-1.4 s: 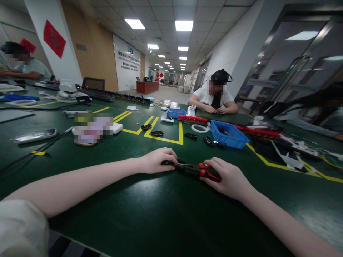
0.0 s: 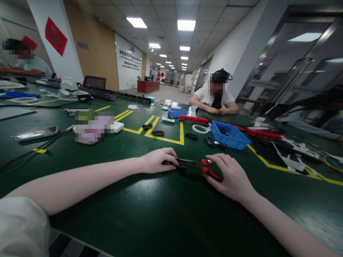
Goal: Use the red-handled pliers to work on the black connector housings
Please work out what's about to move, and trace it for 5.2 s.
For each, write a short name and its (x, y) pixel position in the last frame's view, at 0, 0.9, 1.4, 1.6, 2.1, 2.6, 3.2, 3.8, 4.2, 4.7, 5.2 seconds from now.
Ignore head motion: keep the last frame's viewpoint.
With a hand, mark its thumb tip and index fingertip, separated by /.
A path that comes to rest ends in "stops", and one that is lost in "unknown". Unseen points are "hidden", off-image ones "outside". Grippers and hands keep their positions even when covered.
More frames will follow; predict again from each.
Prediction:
red-handled pliers: (203, 166) (204, 166) (203, 165) (203, 166) (203, 167) (202, 170) (203, 168) (196, 159) (199, 162) (197, 165) (197, 166)
right hand: (207, 173)/(206, 158) (212, 170)/(204, 156) (207, 171)/(203, 159) (205, 173)/(201, 162) (206, 174)/(202, 163) (204, 178)/(202, 164) (206, 175)/(204, 163) (199, 162)/(198, 160) (201, 163)/(200, 161) (199, 165)/(199, 164) (197, 166)/(198, 165)

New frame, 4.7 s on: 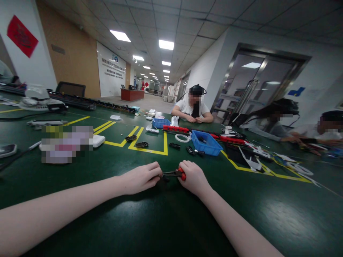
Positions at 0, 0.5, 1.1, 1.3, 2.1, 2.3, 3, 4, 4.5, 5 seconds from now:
left hand: (158, 179)/(161, 179) (158, 180)/(161, 179) (157, 183)/(160, 181) (157, 184)/(160, 180) (159, 185)/(166, 172) (159, 184)/(162, 176) (160, 184)/(160, 175) (160, 187)/(156, 177) (161, 185)/(153, 178) (158, 185)/(154, 179)

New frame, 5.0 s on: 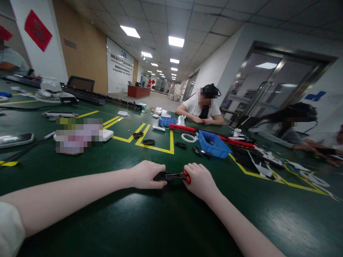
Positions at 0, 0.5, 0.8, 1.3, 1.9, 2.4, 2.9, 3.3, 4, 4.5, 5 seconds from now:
right hand: (186, 177)/(186, 176) (185, 179)/(184, 178) (186, 178)/(185, 177) (185, 179)/(185, 178) (180, 174)/(186, 177) (185, 168)/(188, 177) (184, 169)/(185, 177) stops

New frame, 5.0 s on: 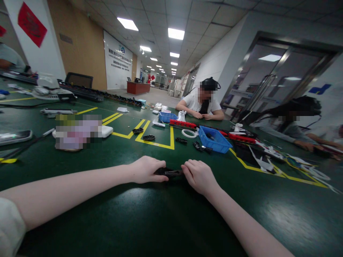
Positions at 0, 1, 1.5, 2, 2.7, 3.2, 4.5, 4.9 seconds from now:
right hand: (182, 164)/(186, 173) (180, 165)/(184, 173) (175, 170)/(184, 174) (171, 179)/(183, 176) (175, 172)/(183, 175) (176, 171)/(182, 175) (179, 169)/(185, 175) (179, 169)/(185, 176)

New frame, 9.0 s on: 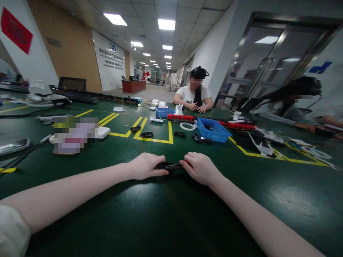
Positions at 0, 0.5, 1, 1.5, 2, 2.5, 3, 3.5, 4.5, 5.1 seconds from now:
right hand: (180, 160)/(186, 166) (178, 162)/(185, 169) (176, 174)/(186, 170) (184, 167)/(186, 165) (186, 164)/(186, 164) (185, 164)/(186, 165) stops

